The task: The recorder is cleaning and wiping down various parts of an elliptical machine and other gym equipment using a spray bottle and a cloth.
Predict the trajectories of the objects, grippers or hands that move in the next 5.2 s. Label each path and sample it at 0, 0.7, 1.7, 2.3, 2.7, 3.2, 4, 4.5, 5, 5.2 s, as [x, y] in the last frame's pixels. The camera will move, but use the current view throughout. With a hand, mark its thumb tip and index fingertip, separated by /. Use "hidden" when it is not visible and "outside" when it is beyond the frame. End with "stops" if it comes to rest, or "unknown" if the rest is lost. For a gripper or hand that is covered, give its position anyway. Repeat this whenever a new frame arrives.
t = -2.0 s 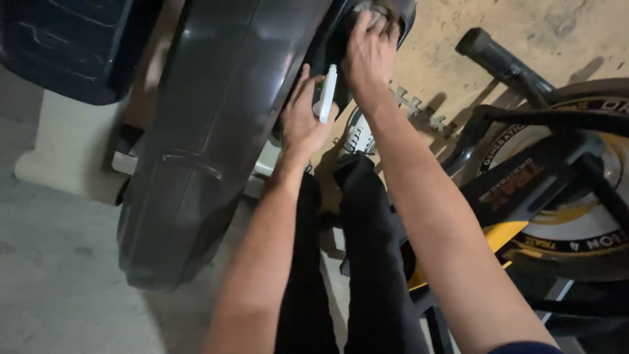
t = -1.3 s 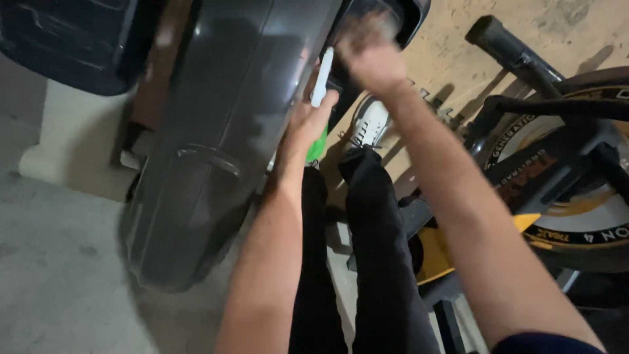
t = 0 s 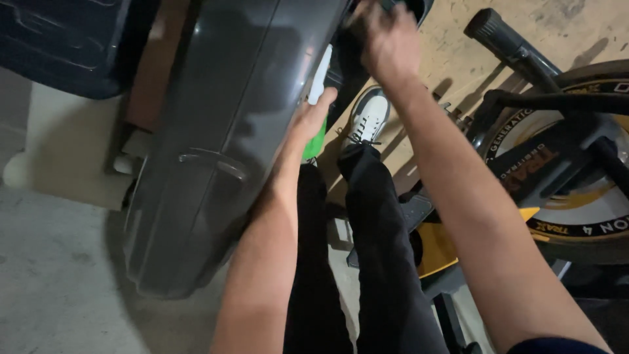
green spray bottle with white trigger: [316, 106] [314, 104] [315, 101] [315, 102] [314, 102] [312, 101] [317, 103] [315, 108] [313, 112] [314, 121]
gray-brown cleaning cloth: [370, 16] [383, 7] [370, 18] [353, 21] [355, 60] [371, 38] [347, 74] [338, 50] [351, 57] [360, 57]
left hand: [333, 89]/[326, 79] [333, 87]/[325, 71] [333, 85]/[317, 57] [332, 86]/[321, 68] [332, 84]/[324, 70] [330, 84]/[321, 72] [332, 82]/[325, 61] [333, 87]/[323, 64] [332, 91]/[323, 70] [331, 105]/[321, 89]
right hand: [372, 44]/[367, 11] [376, 41]/[386, 7] [354, 64]/[371, 28] [352, 59]/[361, 12] [354, 90]/[371, 48] [350, 71]/[377, 31] [348, 101]/[366, 65] [339, 71]/[345, 31] [347, 89]/[357, 43] [363, 86]/[370, 46]

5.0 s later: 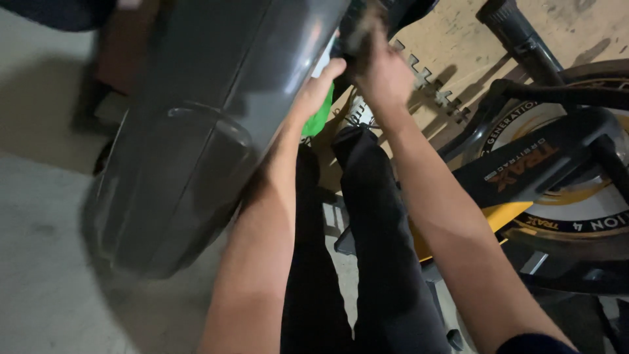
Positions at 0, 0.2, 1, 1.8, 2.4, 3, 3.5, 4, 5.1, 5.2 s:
green spray bottle with white trigger: [319, 88] [320, 99] [298, 139] [289, 151] [287, 153] [300, 142] [281, 173] [272, 172] [278, 170] [279, 168]
gray-brown cleaning cloth: [365, 31] [374, 33] [337, 73] [348, 61] [355, 54] [350, 51] hidden hidden hidden hidden
left hand: [343, 66]/[334, 43] [341, 82]/[330, 64] [318, 125]/[313, 130] [308, 138]/[302, 128] [306, 136]/[287, 119] [322, 130]/[313, 105] [308, 130]/[300, 125] [304, 131]/[293, 125] [309, 126]/[295, 119] [309, 125]/[294, 118]
right hand: [357, 67]/[374, 16] [373, 66]/[386, 22] [332, 98]/[326, 80] [357, 78]/[357, 56] [347, 76]/[347, 47] [339, 69]/[342, 48] [342, 57]/[345, 35] [331, 67]/[326, 44] [328, 89]/[328, 72] [328, 89]/[326, 71]

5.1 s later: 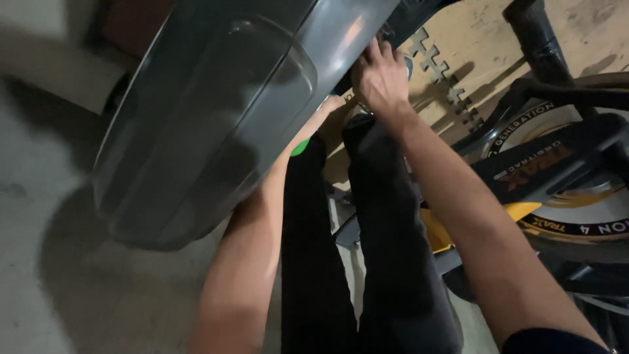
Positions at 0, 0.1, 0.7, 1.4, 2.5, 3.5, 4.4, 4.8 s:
green spray bottle with white trigger: [301, 147] [301, 145] [317, 123] [314, 115] [325, 117] [325, 124] [285, 167] [283, 167]
gray-brown cleaning cloth: hidden hidden [370, 50] [370, 62] [358, 28] [373, 75] hidden hidden
left hand: [342, 100]/[325, 92] [342, 99]/[323, 91] [349, 102]/[328, 91] [343, 102]/[325, 100] [354, 100]/[348, 78] [350, 107]/[345, 86] [310, 117]/[308, 117] [303, 123]/[298, 108]
right hand: [357, 67]/[359, 47] [356, 66]/[357, 47] [358, 69]/[355, 43] [363, 85]/[361, 54] [353, 50]/[357, 23] [367, 92]/[370, 63] [340, 77]/[338, 70] [330, 78]/[328, 64]

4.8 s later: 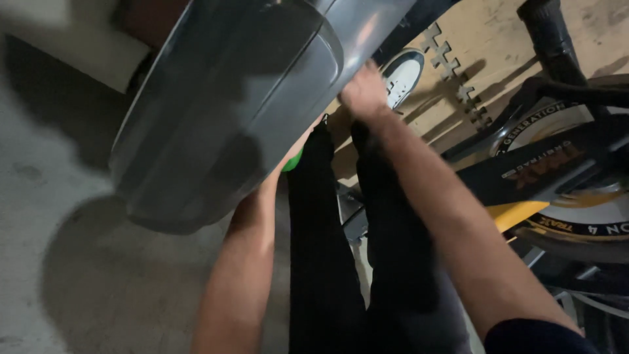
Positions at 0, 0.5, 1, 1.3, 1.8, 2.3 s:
green spray bottle with white trigger: [293, 160] [289, 164] [291, 164] [290, 167] [289, 165] [312, 145]
gray-brown cleaning cloth: hidden hidden hidden [351, 95] [354, 86] [362, 76]
left hand: [315, 118]/[310, 102] [313, 115]/[309, 105] [318, 108]/[318, 107] [316, 116]/[313, 106] [316, 113]/[313, 102] [331, 126]/[305, 104]
right hand: [343, 73]/[342, 59] [335, 107]/[331, 95] [341, 103]/[336, 87] [351, 113]/[348, 96] [340, 101]/[348, 84] [362, 107]/[365, 79]

